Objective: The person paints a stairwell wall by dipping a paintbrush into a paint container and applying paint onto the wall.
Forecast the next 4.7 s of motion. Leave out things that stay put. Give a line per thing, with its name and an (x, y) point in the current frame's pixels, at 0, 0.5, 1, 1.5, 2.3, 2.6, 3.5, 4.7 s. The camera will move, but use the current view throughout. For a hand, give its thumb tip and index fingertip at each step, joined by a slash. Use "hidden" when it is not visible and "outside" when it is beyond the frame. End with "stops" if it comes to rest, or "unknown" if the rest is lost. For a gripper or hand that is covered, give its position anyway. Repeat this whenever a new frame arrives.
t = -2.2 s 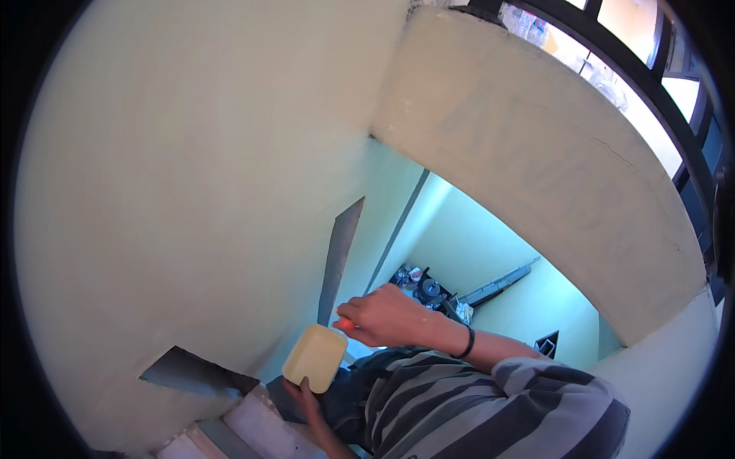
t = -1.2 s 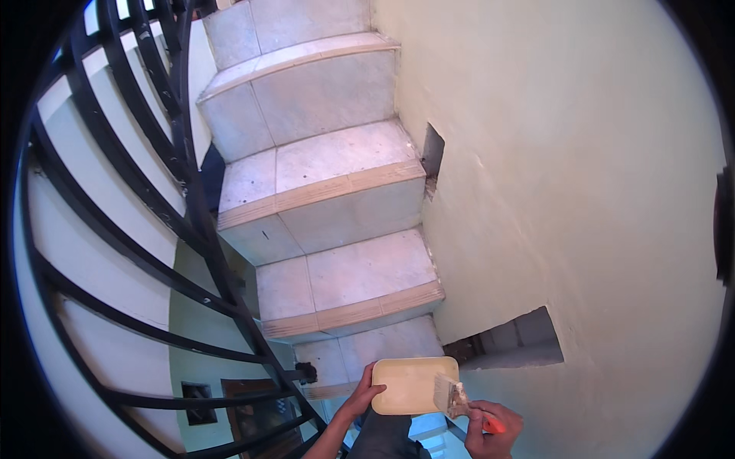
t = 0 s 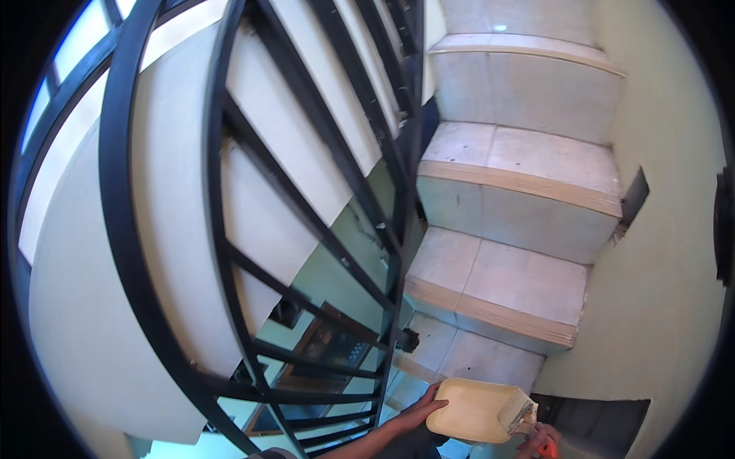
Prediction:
yellow plastic paint container: (477, 411) (465, 414) (461, 411) (430, 398) (410, 388) (421, 391) (445, 438) outside
paintbrush with orange-tipped handle: (527, 426) (515, 430) (520, 427) (548, 416) (485, 436) (493, 436) outside outside
left hand: (447, 399)/(447, 384) (434, 409)/(434, 386) (431, 407)/(434, 384) (399, 391)/(398, 373) (379, 385)/(391, 379) (388, 386)/(398, 378) (424, 434)/(429, 413) outside/(432, 449)
right hand: (541, 432)/(537, 427) (536, 436)/(530, 429) (550, 430)/(541, 427) (574, 425)/(568, 421) (479, 442)/(487, 439) (489, 441)/(495, 438) outside outside

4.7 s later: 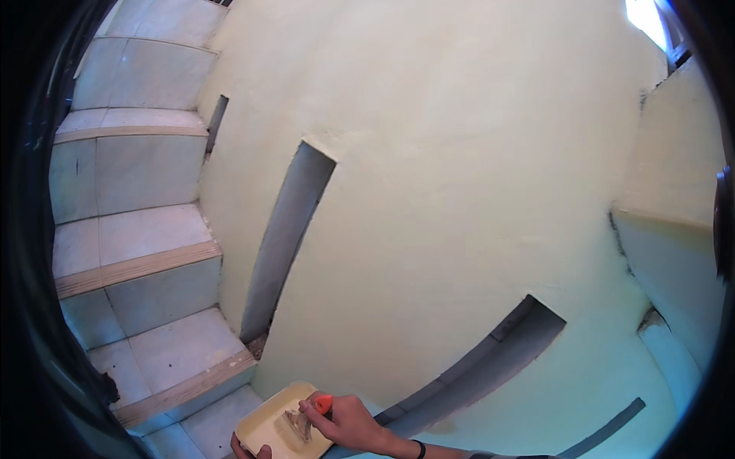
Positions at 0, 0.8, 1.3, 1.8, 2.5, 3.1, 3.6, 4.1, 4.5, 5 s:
yellow plastic paint container: (281, 427) (316, 412) (321, 414) (334, 429) (300, 414) (266, 400) (236, 391) (207, 350) (195, 356) (207, 383)
paintbrush with orange-tipped handle: (303, 420) (395, 406) (377, 401) (386, 437) (352, 418) (316, 404) (289, 363) (262, 311) (234, 251) (234, 115)
left hand: (266, 446)/(241, 429) (284, 421)/(259, 393) (288, 419)/(264, 389) (296, 437)/(278, 410) (270, 422)/(247, 397) (244, 410)/(216, 390) (217, 404)/(193, 387) (192, 363)/(170, 353) (184, 372)/(161, 365) (193, 402)/(171, 393)
right hand: (304, 405)/(316, 414) (435, 397)/(425, 395) (387, 396)/(383, 396) (401, 442)/(395, 435) (382, 424)/(374, 414) (342, 408)/(336, 403) (318, 337)/(307, 348) (288, 294)/(276, 303) (231, 230)/(244, 241) (231, 124)/(256, 126)

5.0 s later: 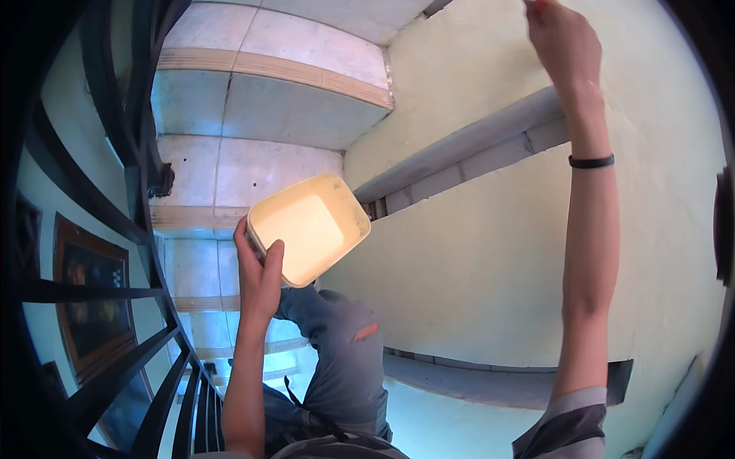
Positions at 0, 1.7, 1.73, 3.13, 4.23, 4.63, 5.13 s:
yellow plastic paint container: (308, 228) (281, 255) (280, 254) (274, 245) (267, 245) stops
paintbrush with orange-tipped handle: (536, 6) (360, 94) (370, 81) (409, 62) (415, 69) outside (426, 49)
left hand: (277, 242)/(251, 217) (250, 276)/(224, 248) (250, 275)/(224, 247) (243, 267)/(217, 241) (237, 269)/(211, 243) stops
right hand: (531, 10)/(549, 32) (363, 98)/(374, 106) (375, 86)/(386, 94) (405, 47)/(419, 58) (414, 51)/(429, 64) outside (425, 23)/(433, 32)

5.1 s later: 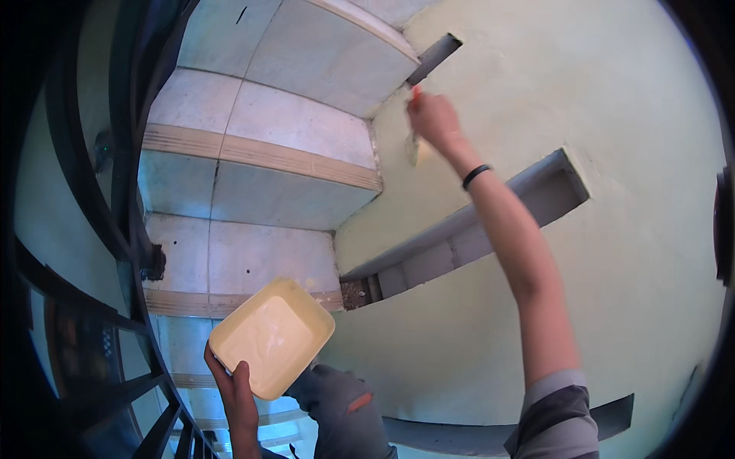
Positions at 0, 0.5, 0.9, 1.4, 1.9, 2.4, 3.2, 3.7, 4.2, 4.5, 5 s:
yellow plastic paint container: (272, 339) (276, 343) (271, 325) (266, 332) (276, 347) (281, 355) (291, 374) (297, 385) (281, 379) (276, 373) (256, 389)
paintbrush with orange-tipped handle: (416, 126) (462, 93) (501, 48) (392, 92) (556, 68) (618, 55) (610, 41) (504, 141) (401, 145) (550, 66) (328, 230)
left hand: (244, 366)/(215, 336) (245, 372)/(218, 339) (240, 355)/(214, 322) (235, 366)/(208, 332) (238, 380)/(214, 345) (246, 385)/(220, 348) (253, 406)/(226, 366) (263, 418)/(231, 377) (250, 412)/(218, 375) (246, 406)/(216, 371) (231, 422)/(198, 390)
right hand: (414, 99)/(422, 107) (434, 92)/(438, 95) (496, 20)/(503, 31) (394, 99)/(404, 106) (509, 47)/(513, 53) (610, 22)/(614, 40) (605, 49)/(612, 65) (503, 98)/(506, 121) (407, 137)/(414, 142) (544, 32)/(552, 44) (337, 225)/(347, 231)

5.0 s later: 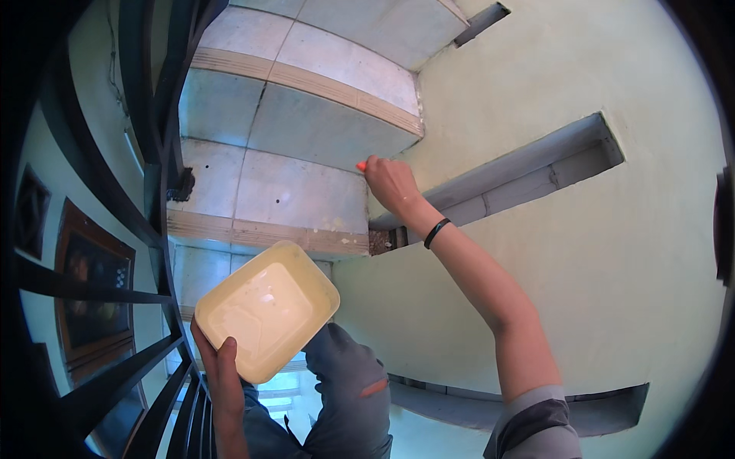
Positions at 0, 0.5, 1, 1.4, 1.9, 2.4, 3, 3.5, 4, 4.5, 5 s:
yellow plastic paint container: (266, 311) (274, 313) (275, 325) (280, 329) (296, 319) (286, 315) (264, 321) (326, 332) (358, 358) (355, 338) (359, 266)
paintbrush with orange-tipped handle: (365, 168) (511, 60) (525, 107) (461, 143) (583, 42) (555, 64) (391, 150) (462, 328) (413, 358) (440, 329) (429, 272)
left hand: (231, 342)/(204, 307) (230, 346)/(204, 308) (233, 359)/(207, 319) (234, 363)/(207, 319) (249, 354)/(222, 310) (245, 350)/(220, 309) (225, 360)/(196, 317) (297, 359)/(262, 317) (336, 381)/(296, 333) (334, 361)/(295, 314) (338, 289)/(300, 249)
right hand: (376, 163)/(384, 171) (500, 70)/(509, 75) (519, 80)/(528, 100) (449, 139)/(453, 143) (580, 44)/(586, 50) (557, 26)/(559, 47) (384, 151)/(399, 160) (509, 316)/(483, 324) (441, 341)/(433, 350) (493, 322)/(466, 325) (473, 278)/(449, 274)

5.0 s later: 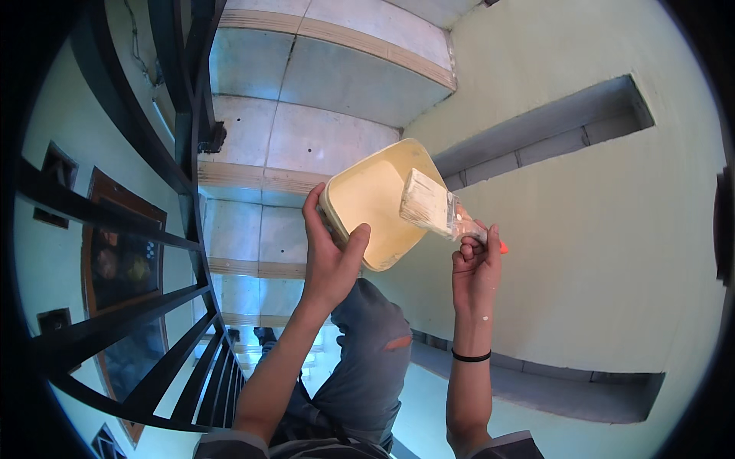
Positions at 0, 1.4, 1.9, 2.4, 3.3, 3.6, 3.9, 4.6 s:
yellow plastic paint container: (384, 204) (295, 236) (284, 253) (281, 254) (277, 254) stops
paintbrush with orange-tipped handle: (455, 218) (411, 113) (412, 107) (401, 124) (411, 123) (411, 134) (407, 131) (406, 125)
left hand: (361, 226)/(325, 188) (274, 274)/(234, 242) (262, 292)/(226, 263) unknown
right hand: (499, 227)/(475, 222) (407, 96)/(421, 104) (405, 101)/(416, 103) (400, 123)/(407, 125) (409, 121)/(415, 123) (411, 126)/(419, 130) (406, 121)/(415, 127) (404, 121)/(412, 126)

